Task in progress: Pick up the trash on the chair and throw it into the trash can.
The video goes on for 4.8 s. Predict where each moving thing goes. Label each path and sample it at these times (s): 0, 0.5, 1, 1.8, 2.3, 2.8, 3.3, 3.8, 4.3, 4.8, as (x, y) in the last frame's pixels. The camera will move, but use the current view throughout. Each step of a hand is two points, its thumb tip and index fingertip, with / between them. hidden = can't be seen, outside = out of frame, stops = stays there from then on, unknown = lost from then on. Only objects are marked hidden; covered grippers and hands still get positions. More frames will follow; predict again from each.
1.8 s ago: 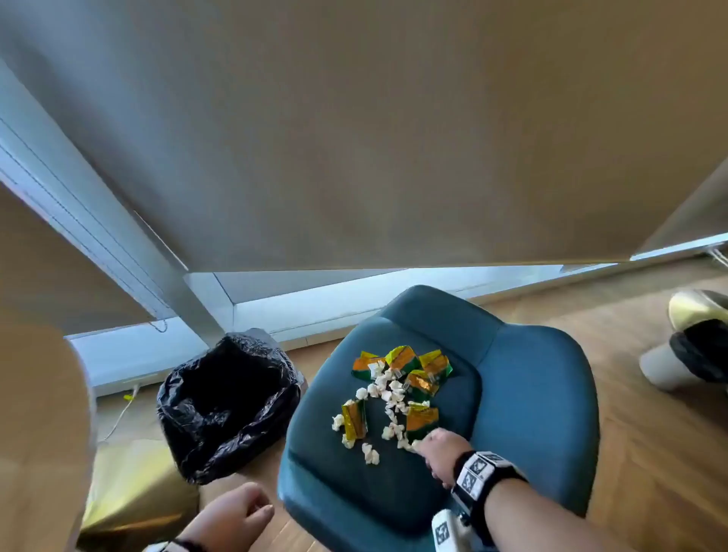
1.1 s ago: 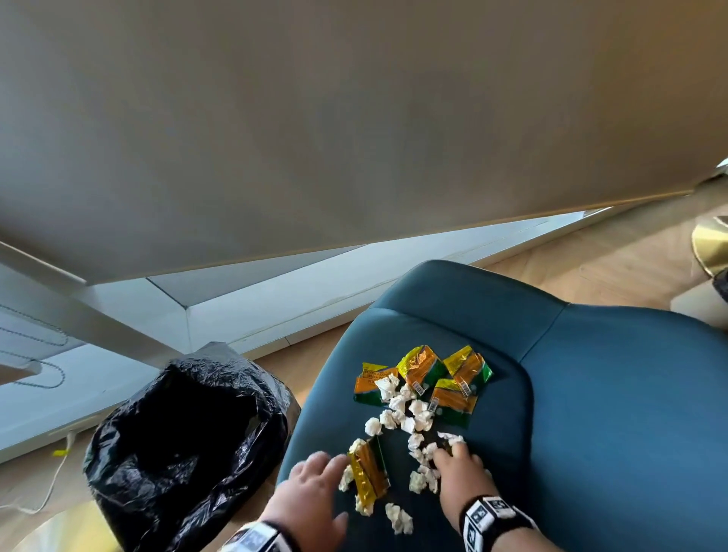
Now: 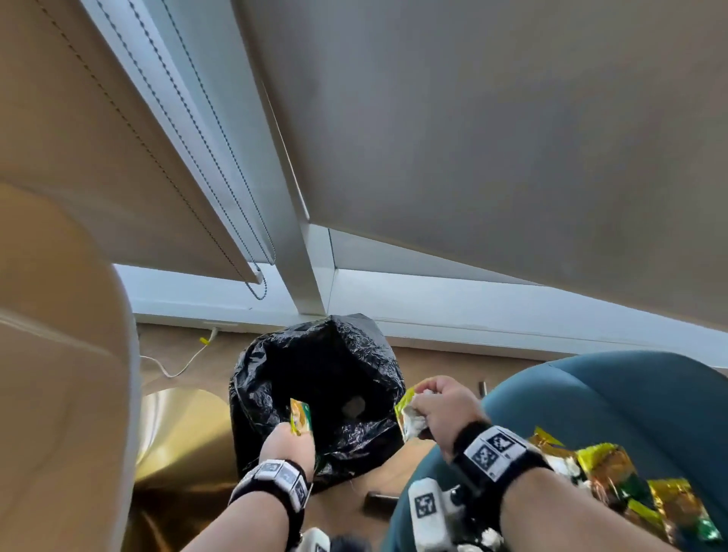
snack wrapper with paper scraps: (409, 414) (331, 407) hidden hidden hidden hidden hidden hidden hidden hidden
bunch of crumpled white paper: outside outside outside outside (550, 539) (351, 413) (312, 394) hidden hidden hidden
small wad of white paper: hidden hidden outside outside outside (477, 491) (355, 409) hidden hidden hidden
snack wrapper with paper scraps: (551, 448) (551, 448) (551, 448) (551, 448) (551, 448) (551, 448) (551, 448) (551, 448) (551, 448) (526, 478)
left hand: (302, 418)/(304, 446) (336, 466)/(330, 458) outside/(529, 534) outside/(549, 509) outside (363, 421)/(364, 435) (299, 373)/(303, 398) (408, 462)/(402, 430) (576, 534)/(582, 469) (557, 541)/(567, 509)
right hand: (410, 408)/(411, 397) (349, 388)/(359, 388) outside outside outside (444, 472)/(461, 483) (358, 374)/(351, 386) (499, 455)/(487, 453) outside/(663, 549) outside

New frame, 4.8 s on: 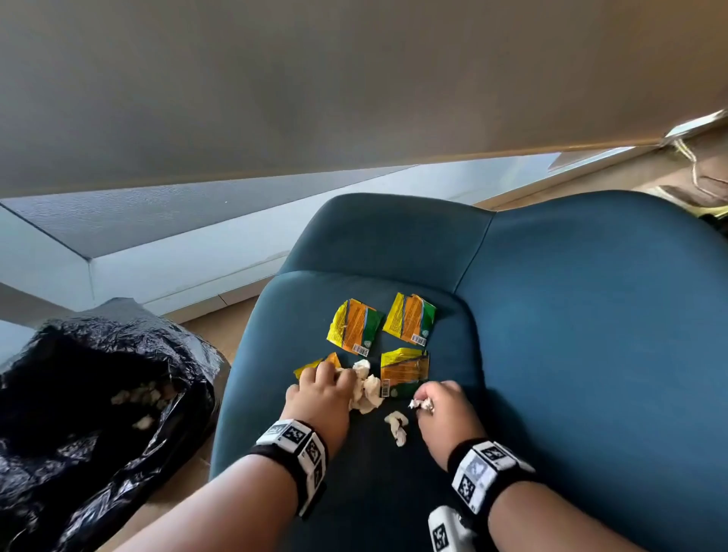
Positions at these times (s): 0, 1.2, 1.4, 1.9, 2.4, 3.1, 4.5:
snack wrapper with paper scraps: (324, 369) (81, 410) (78, 427) (71, 421) stops
snack wrapper with paper scraps: (404, 371) (268, 327) (183, 369) (44, 412) hidden hidden hidden
yellow-green snack wrapper: (409, 319) (409, 319) (409, 319) (409, 319) (409, 319) (409, 319) (342, 400)
left hand: (340, 408)/(347, 376) (66, 427)/(56, 423) (85, 425)/(40, 406) (112, 500)/(127, 498) (153, 428)/(158, 420) (315, 396)/(319, 389) (339, 344)/(335, 347)
right hand: (430, 414)/(415, 409) (244, 312)/(251, 307) (166, 360)/(157, 359) (40, 392)/(116, 377) (258, 371)/(248, 374) (422, 403)/(409, 393) (351, 399)/(345, 383)

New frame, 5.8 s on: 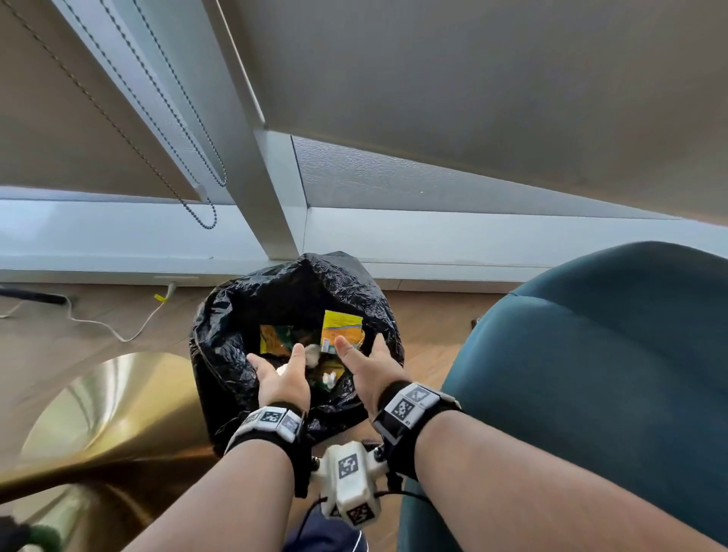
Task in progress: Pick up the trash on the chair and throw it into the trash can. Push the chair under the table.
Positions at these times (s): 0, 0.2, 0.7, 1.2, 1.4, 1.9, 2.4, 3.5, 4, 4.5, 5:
teal upholstered chair: (597, 387) (597, 387) (597, 387) (597, 387) (597, 387) (588, 450) (573, 451) outside outside outside outside
left hand: (301, 338)/(249, 354) (302, 354)/(284, 351) (493, 377)/(462, 408) outside outside unknown
right hand: (340, 335)/(379, 335) (361, 346)/(385, 351) (638, 413)/(623, 410) outside outside outside unknown

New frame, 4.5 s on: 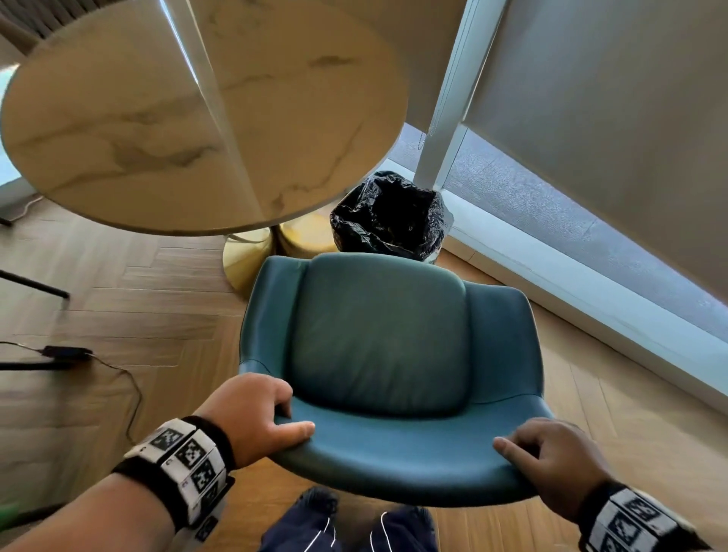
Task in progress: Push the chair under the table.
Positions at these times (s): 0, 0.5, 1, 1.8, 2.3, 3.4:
teal upholstered chair: (389, 378) (321, 389) (300, 387) (285, 347) (291, 313) (298, 312)
left hand: (314, 426)/(279, 421) (195, 476)/(165, 486) (200, 478)/(159, 485) (162, 408)/(129, 427) (183, 330)/(159, 347) (141, 334)/(141, 336)
right hand: (495, 445)/(515, 464) (409, 439)/(433, 457) (364, 416)/(400, 425) (351, 359)/(379, 370) (352, 290)/(383, 304) (383, 308)/(404, 303)

